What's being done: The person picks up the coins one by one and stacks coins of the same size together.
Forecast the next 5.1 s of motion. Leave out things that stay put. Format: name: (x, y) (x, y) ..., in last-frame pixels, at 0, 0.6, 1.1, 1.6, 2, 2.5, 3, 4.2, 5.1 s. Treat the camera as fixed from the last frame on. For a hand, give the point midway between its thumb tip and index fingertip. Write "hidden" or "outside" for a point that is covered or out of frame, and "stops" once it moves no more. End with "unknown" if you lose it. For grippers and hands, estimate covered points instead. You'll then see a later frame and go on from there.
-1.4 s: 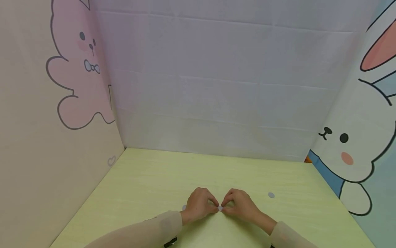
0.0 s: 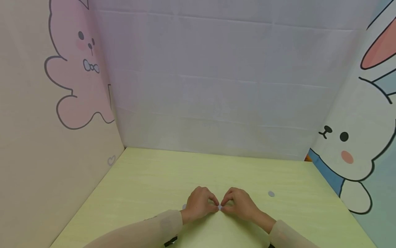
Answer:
silver coin: hidden hidden hidden (245, 194) (245, 194) (245, 194) (245, 197) (245, 206) (247, 211)
right hand: (220, 208) (226, 204) (239, 191) (242, 193) (243, 195) (243, 196) (243, 198) (244, 208) (245, 212)

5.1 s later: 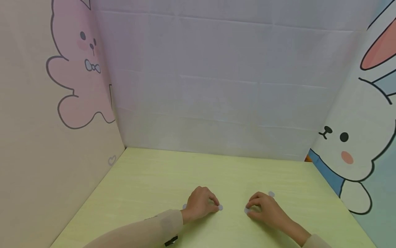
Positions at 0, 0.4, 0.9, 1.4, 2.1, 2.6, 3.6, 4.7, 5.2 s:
left hand: (218, 208) (218, 209) (218, 208) (228, 208) (242, 211) (244, 212) stops
right hand: (245, 212) (246, 211) (247, 211) (247, 212) (247, 212) (247, 213) (246, 212) (267, 192) (270, 194)

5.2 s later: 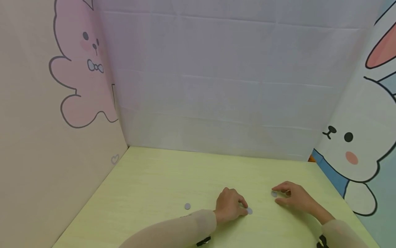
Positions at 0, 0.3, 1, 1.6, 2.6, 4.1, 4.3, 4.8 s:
silver coin: (274, 194) (274, 194) (274, 195) (274, 196) (272, 198) (256, 208) (255, 208) (251, 209)
right hand: (272, 195) (272, 195) (273, 195) (273, 196) (270, 199) (255, 209) (254, 209) (250, 210)

